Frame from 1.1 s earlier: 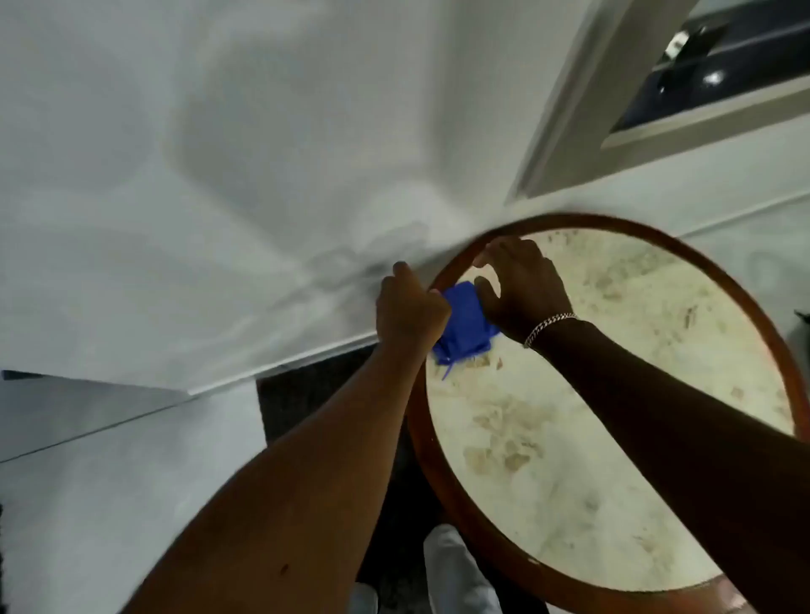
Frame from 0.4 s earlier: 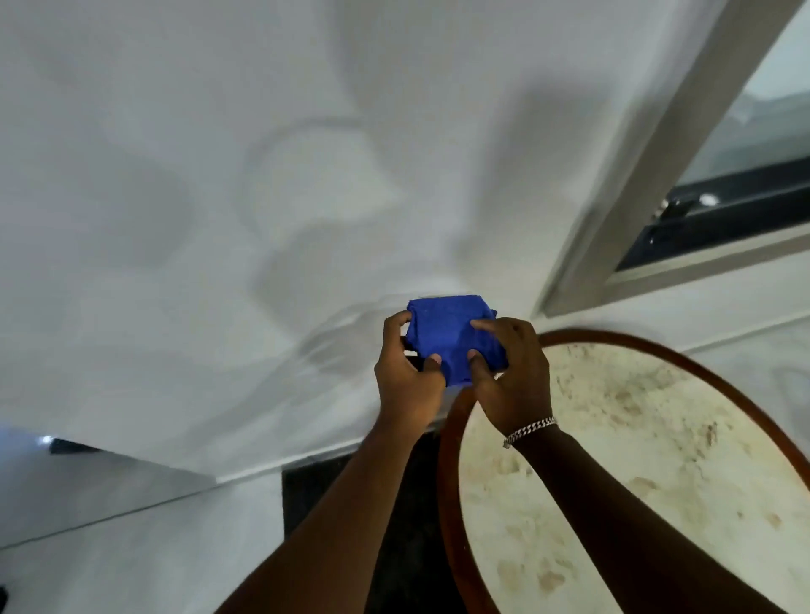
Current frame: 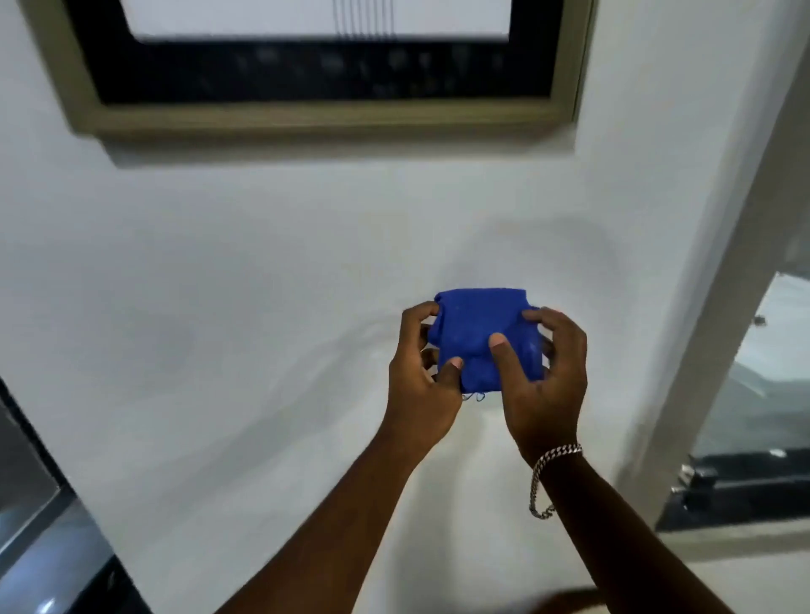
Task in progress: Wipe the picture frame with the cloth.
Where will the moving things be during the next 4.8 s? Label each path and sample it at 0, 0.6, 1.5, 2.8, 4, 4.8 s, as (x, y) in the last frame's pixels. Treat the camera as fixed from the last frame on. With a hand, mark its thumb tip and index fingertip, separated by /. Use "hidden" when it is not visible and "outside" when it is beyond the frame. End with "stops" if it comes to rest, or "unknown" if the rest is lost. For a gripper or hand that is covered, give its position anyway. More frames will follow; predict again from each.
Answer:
folded blue cloth: (485, 338) (471, 98) (435, 108) (394, 118) (268, 114) (171, 106)
left hand: (459, 351)/(451, 303) outside outside outside outside outside
right hand: (500, 331)/(521, 314) (513, 83)/(518, 47) (414, 125)/(447, 67) (380, 101)/(413, 72) (251, 97)/(291, 74) (146, 98)/(186, 78)

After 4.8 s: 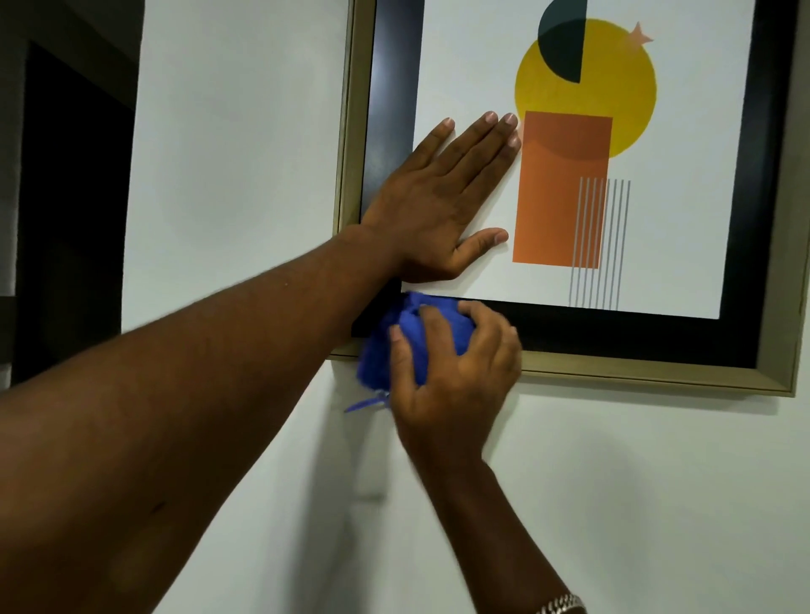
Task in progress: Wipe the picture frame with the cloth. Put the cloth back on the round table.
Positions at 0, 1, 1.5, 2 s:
folded blue cloth: (415, 342) (547, 374) (611, 396) outside
left hand: (502, 227)/(506, 135) (499, 286)/(475, 237) (592, 399)/(557, 378) outside
right hand: (403, 339)/(427, 318) (561, 374)/(555, 333) (620, 411)/(675, 356) outside

